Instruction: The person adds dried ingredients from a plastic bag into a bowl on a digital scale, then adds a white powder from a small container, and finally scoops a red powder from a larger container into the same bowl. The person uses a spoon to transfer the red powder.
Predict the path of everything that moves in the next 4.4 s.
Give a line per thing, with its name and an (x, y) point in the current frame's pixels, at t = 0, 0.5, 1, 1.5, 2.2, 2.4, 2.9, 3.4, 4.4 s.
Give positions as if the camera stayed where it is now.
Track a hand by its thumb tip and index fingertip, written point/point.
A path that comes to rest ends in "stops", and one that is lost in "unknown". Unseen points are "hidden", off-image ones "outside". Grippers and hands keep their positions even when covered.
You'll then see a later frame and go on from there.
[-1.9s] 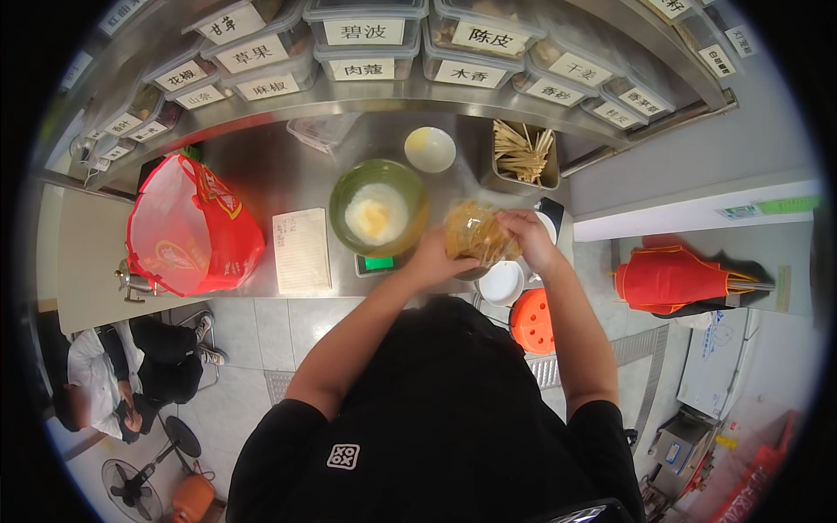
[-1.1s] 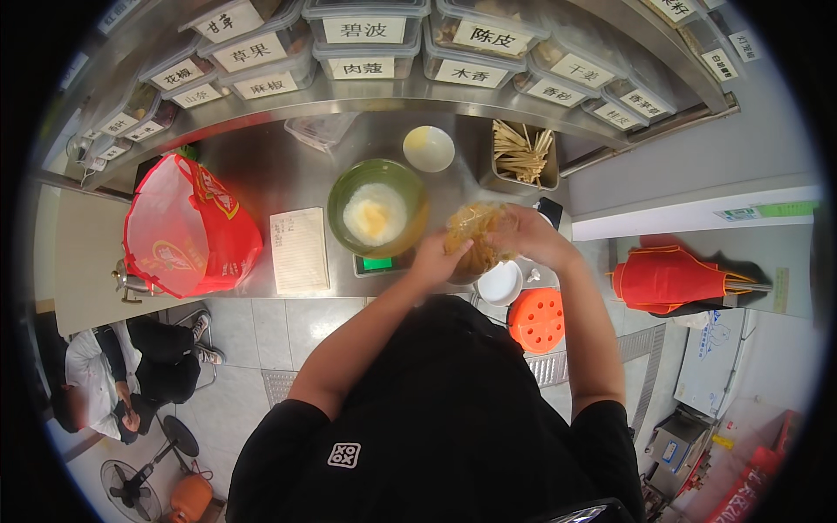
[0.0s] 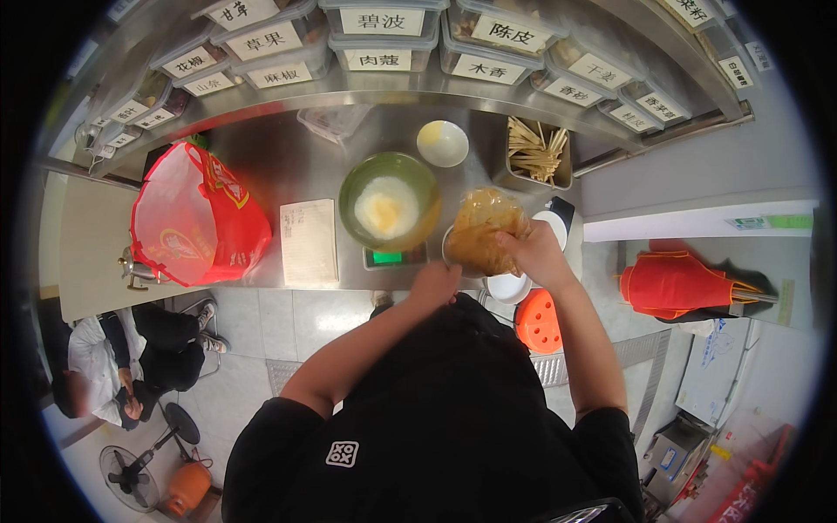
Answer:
clear plastic bag of brown powder: (487, 233) (497, 226) (526, 207) (496, 235) (462, 248) (464, 254) (462, 260) (458, 263) (452, 257)
round white plastic tub: (451, 251) (456, 261) (475, 245) hidden hidden hidden hidden hidden hidden
left hand: (457, 267)/(452, 291) (454, 259)/(444, 270) (464, 247)/(459, 259) (454, 301)/(473, 221) (446, 292)/(455, 239) (443, 285)/(452, 243) (439, 268)/(455, 250) (438, 261)/(456, 254) (421, 241)/(432, 236)
right hand: (498, 238)/(499, 240) (510, 228)/(510, 227) (542, 214)/(540, 212) (514, 244)/(519, 240) (480, 203)/(478, 211) (497, 204)/(483, 208) (480, 234)/(473, 222) (461, 250)/(464, 229) (443, 242)/(447, 225)

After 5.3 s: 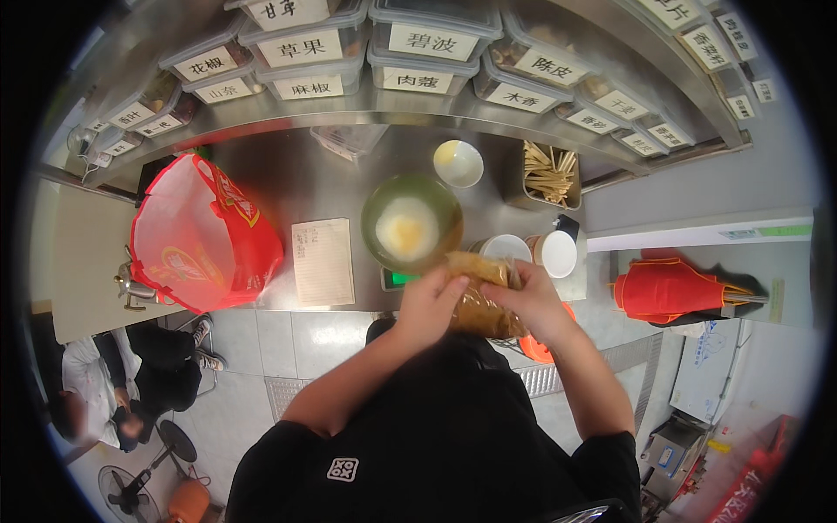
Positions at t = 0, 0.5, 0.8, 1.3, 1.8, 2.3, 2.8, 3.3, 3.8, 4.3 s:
clear plastic bag of brown powder: (481, 295) (493, 312) (476, 295) (461, 281) (459, 277) (464, 273) stops
left hand: (461, 282)/(462, 280) (478, 304)/(480, 296) (458, 283)/(466, 285) (436, 263)/(447, 265) (433, 258)/(444, 264) (440, 258)/(451, 261) (444, 261)/(457, 265) (443, 261)/(459, 265) (447, 259)/(461, 265) (441, 253)/(458, 260)
right hand: (481, 291)/(479, 279) (492, 306)/(490, 296) (475, 281)/(472, 281) (455, 267)/(453, 271) (453, 255)/(450, 266) (459, 255)/(457, 265) (462, 258)/(460, 270) (462, 261)/(461, 273) (465, 259)/(463, 271) (461, 254)/(459, 267)

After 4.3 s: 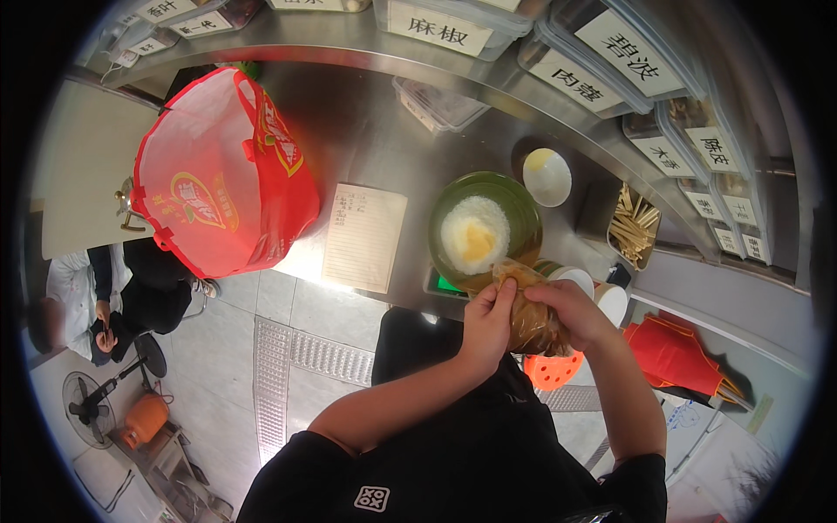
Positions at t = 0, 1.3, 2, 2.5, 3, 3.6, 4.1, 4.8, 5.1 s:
clear plastic bag of brown powder: (531, 311) (533, 313) (532, 309) (534, 300) (588, 310) (623, 328) (601, 316) (594, 313) (580, 312)
left hand: (508, 280)/(522, 291) (514, 279)/(524, 288) (501, 274)/(517, 278) (490, 324)/(488, 306) (436, 321)/(435, 316) (533, 320)/(547, 296) (567, 272)/(577, 272) (552, 259)/(582, 267) (531, 249)/(573, 253)
right hand: (530, 289)/(519, 298) (532, 289)/(520, 297) (532, 273)/(519, 290) (556, 271)/(533, 281) (632, 277)/(604, 275) (664, 306)/(637, 298) (653, 307)/(626, 300) (649, 318)/(631, 318) (637, 343)/(639, 331)

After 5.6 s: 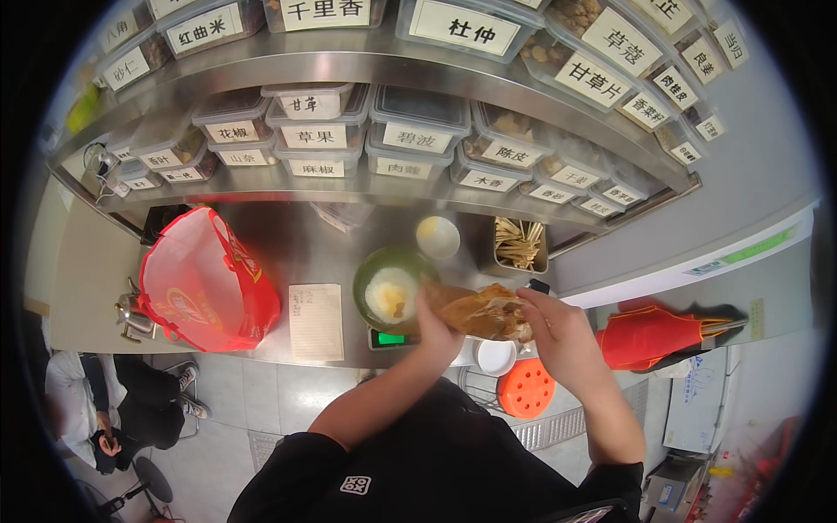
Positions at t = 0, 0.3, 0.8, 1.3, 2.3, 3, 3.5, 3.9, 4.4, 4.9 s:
clear plastic bag of brown powder: (481, 314) (505, 304) (499, 305) (496, 310) (495, 314) (494, 315) (496, 315) (510, 317) (503, 315) (501, 313)
round white plastic tub: (464, 330) (464, 330) (464, 330) (464, 330) hidden hidden hidden (482, 307) (472, 327) (476, 332)
left hand: (420, 288)/(451, 279) (420, 284)/(446, 280) (449, 284)/(451, 280) (446, 305)/(446, 289) (463, 308)/(464, 308) (459, 308)/(456, 306) (458, 309)/(454, 307) (471, 306)/(462, 307) (459, 310)/(456, 310) (464, 325)/(461, 311)
right hand: (527, 311)/(524, 295) (551, 293)/(549, 289) (543, 293)/(530, 299) (542, 297)/(528, 309) (528, 291)/(517, 304) (532, 293)/(521, 301) (533, 296)/(523, 311) (536, 298)/(521, 308) (527, 299)/(513, 307) (522, 308)/(517, 311)

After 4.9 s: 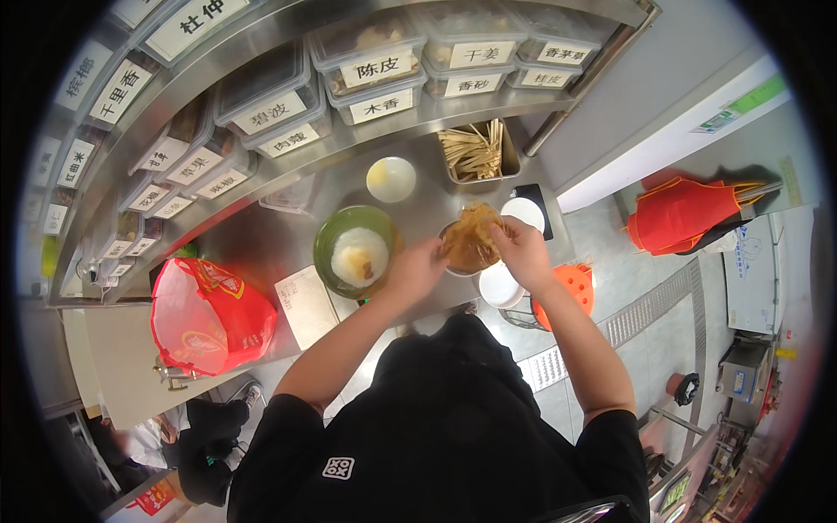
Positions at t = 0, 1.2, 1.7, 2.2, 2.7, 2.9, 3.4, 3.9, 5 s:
clear plastic bag of brown powder: (471, 239) (446, 239) (453, 238) (454, 242) (460, 246) (460, 249) (460, 249) (459, 249) (451, 247)
left hand: (445, 262)/(439, 247) (405, 242)/(403, 238) (431, 239)/(430, 236) (443, 244)/(441, 241) (425, 222)/(428, 212) (454, 220)/(459, 212) (453, 234)/(455, 229) (466, 234)/(457, 237) (440, 238)/(457, 229)
right hand: (492, 227)/(492, 231) (472, 261)/(476, 260) (460, 256)/(471, 241) (465, 237)/(468, 227) (479, 238)/(480, 235) (480, 244)/(475, 236) (478, 246)/(475, 238) (490, 257)/(489, 246) (454, 246)/(456, 242)

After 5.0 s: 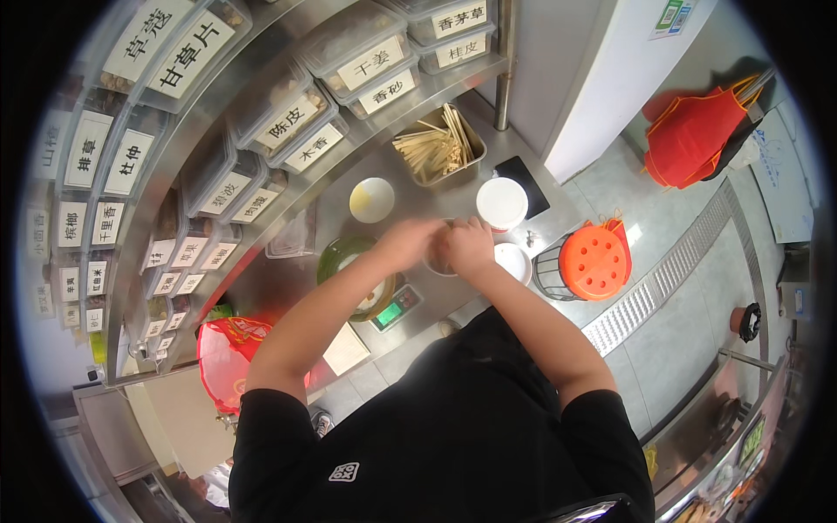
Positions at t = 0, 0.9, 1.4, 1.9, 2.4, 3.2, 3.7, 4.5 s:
round white plastic tub: (443, 254) (443, 254) (447, 249) (448, 250) (455, 253) (462, 251) (449, 256) (451, 278)
round white plastic lid: (513, 264) (510, 274) (474, 236) (446, 244) (457, 251) (452, 247) (447, 252) (452, 272)
left hand: (427, 243)/(442, 229) (431, 263)/(451, 241) (422, 265)/(426, 243) (427, 248)/(416, 231) (463, 278)/(456, 222) (462, 274)/(451, 220) (466, 277)/(462, 228) (435, 273)/(428, 264)
right hand: (446, 246)/(448, 241) (518, 285)/(516, 290) (482, 258)/(483, 245) (446, 275)/(441, 248) (479, 268)/(494, 247) (488, 271)/(485, 270) (462, 279)/(467, 239) (469, 262)/(467, 249)

